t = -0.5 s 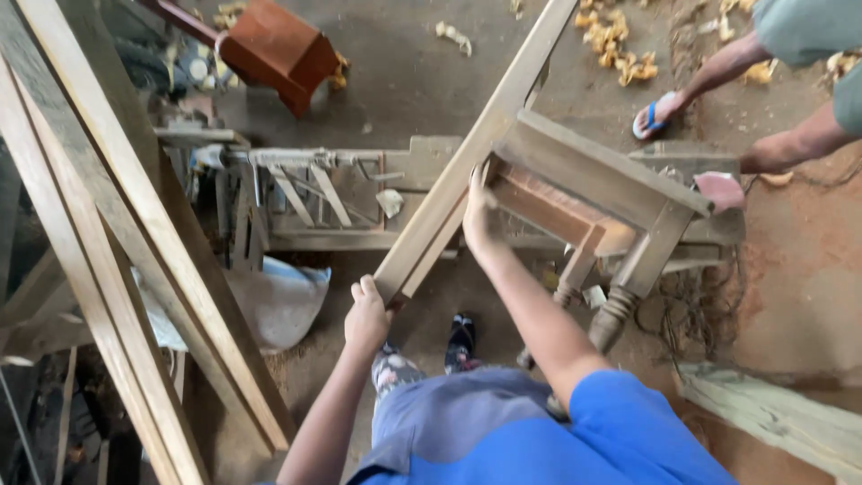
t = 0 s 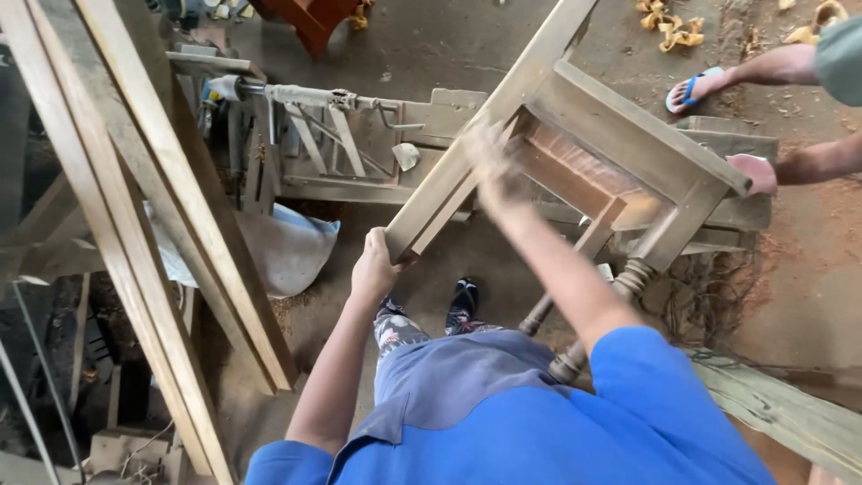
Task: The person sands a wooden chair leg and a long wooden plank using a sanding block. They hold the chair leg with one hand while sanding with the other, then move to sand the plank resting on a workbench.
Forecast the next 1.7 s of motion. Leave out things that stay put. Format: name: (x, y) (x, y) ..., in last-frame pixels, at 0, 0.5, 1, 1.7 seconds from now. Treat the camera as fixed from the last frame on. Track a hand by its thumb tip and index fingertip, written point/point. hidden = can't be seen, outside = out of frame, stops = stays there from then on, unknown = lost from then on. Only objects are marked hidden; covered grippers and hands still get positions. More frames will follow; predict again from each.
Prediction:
small sanding block: (481, 137) (521, 97) (516, 103) (460, 174)
left hand: (415, 261)/(387, 235) (408, 265)/(381, 235) (386, 274)/(377, 237) (395, 223)/(389, 232)
right hand: (491, 152)/(472, 129) (514, 104)/(503, 113) (481, 144)/(484, 135) (447, 187)/(467, 157)

